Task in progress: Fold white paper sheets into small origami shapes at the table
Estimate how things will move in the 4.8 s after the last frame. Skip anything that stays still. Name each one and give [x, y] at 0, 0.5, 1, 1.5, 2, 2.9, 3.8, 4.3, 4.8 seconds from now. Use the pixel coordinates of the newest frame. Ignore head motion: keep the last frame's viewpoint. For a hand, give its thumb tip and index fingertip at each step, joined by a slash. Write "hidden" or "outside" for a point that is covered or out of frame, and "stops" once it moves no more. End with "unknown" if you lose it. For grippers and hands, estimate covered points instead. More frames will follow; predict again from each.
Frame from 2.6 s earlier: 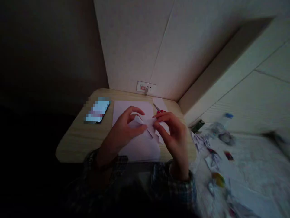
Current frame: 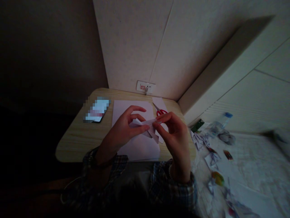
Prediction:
folded white paper origami: [149, 126] [149, 125] [149, 128] [149, 127] [149, 124] [147, 124] [149, 118] stops
left hand: [152, 126]/[145, 112] [151, 127]/[145, 114] [151, 129]/[146, 117] [147, 127]/[142, 116] [151, 124]/[144, 113] [148, 125]/[143, 114] [146, 115]/[142, 104] [149, 117]/[144, 117] [152, 118]/[147, 120]
right hand: [154, 123]/[159, 125] [149, 124]/[153, 126] [153, 123]/[157, 134] [163, 117]/[156, 123] [152, 122]/[156, 127] [147, 125]/[150, 126] [147, 123]/[148, 122] [150, 120]/[153, 125] [148, 119]/[153, 126]

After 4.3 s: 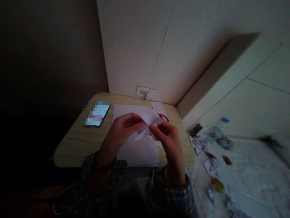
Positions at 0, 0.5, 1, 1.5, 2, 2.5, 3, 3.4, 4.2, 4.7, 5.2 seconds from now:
folded white paper origami: [149, 124] [148, 125] [149, 127] [148, 128] [146, 128] [147, 129] [148, 131] [147, 128] [147, 128] [147, 126] [152, 121]
left hand: [149, 123]/[144, 123] [151, 125]/[146, 126] [153, 127]/[149, 128] [150, 126]/[146, 128] [146, 121]/[145, 122] [146, 120]/[141, 125] [148, 124]/[140, 128] [148, 119]/[145, 117] [145, 118]/[143, 119] [144, 117]/[142, 117] [151, 121]/[148, 125]
right hand: [149, 126]/[152, 131] [148, 125]/[152, 132] [151, 124]/[155, 131] [149, 125]/[153, 132] [148, 127]/[151, 133] [150, 125]/[154, 134] [155, 123]/[156, 129] [155, 121]/[155, 125] [156, 121]/[157, 123] [149, 124]/[152, 128] [154, 121]/[156, 126]

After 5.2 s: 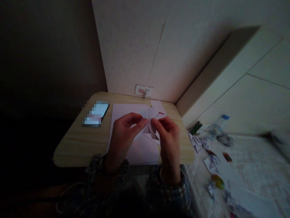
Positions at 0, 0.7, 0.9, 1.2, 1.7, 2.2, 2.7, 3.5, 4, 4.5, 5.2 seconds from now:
folded white paper origami: [150, 119] [150, 116] [151, 116] [154, 114] [155, 116] [157, 117] [157, 117] [156, 117] [155, 118] stops
left hand: [149, 119]/[145, 123] [150, 124]/[146, 121] [148, 124]/[141, 120] [147, 125]/[146, 123] [146, 124]/[146, 125] [147, 123]/[148, 125] [148, 125]/[147, 125] [148, 125]/[144, 124] [150, 125]/[137, 120] [150, 128]/[141, 113] [148, 126]/[143, 114]
right hand: [152, 119]/[154, 124] [150, 121]/[153, 126] [151, 120]/[153, 124] [154, 119]/[156, 124] [152, 121]/[156, 125] [152, 120]/[156, 129] [152, 120]/[159, 131] [152, 120]/[159, 133] [149, 122]/[157, 132] [151, 121]/[157, 131] [147, 124]/[152, 131]

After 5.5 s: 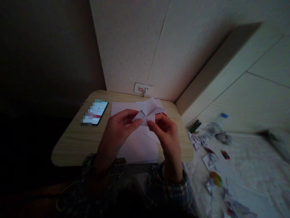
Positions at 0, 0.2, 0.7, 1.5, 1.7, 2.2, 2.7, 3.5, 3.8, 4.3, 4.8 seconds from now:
folded white paper origami: [149, 113] [147, 113] [145, 112] [144, 115] [144, 116] [148, 118] [144, 115] [145, 121] [144, 125] [144, 123] [144, 122]
left hand: [145, 119]/[141, 114] [145, 119]/[143, 120] [144, 118]/[142, 120] [141, 118]/[139, 120] [144, 119]/[138, 113] [122, 103]/[132, 109] [145, 119]/[145, 114] [147, 124]/[145, 126] [146, 123]/[144, 128] [143, 119]/[141, 119] [143, 118]/[141, 121]
right hand: [148, 122]/[151, 124] [147, 122]/[150, 125] [145, 122]/[146, 126] [158, 119]/[156, 114] [156, 122]/[153, 109] [157, 119]/[155, 120] [149, 120]/[152, 122] [156, 117]/[158, 106] [151, 119]/[149, 119] [153, 119]/[152, 122] [148, 120]/[150, 123]

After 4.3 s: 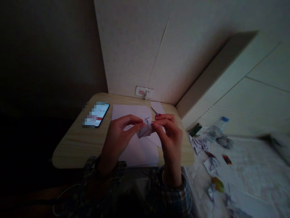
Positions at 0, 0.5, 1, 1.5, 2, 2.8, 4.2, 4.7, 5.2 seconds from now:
folded white paper origami: [145, 127] [145, 126] [143, 119] [145, 119] [145, 119] [149, 120] [135, 140] stops
left hand: [145, 123]/[142, 123] [145, 123]/[142, 125] [146, 123]/[137, 110] [145, 123]/[134, 104] [147, 125]/[143, 122] [149, 126]/[146, 126] [132, 149]/[133, 146] stops
right hand: [154, 123]/[152, 126] [149, 124]/[151, 127] [152, 123]/[157, 123] [152, 124]/[155, 124] [148, 127]/[155, 120] [153, 125]/[163, 112] [140, 148]/[139, 145] stops

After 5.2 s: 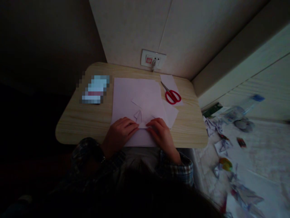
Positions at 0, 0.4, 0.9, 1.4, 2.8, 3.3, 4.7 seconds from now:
left hand: [138, 128]/[139, 127] [138, 128]/[139, 127] [138, 129]/[138, 129] [138, 129]/[138, 129] [139, 129]/[138, 129] [137, 127]/[137, 128] [138, 125]/[133, 126]

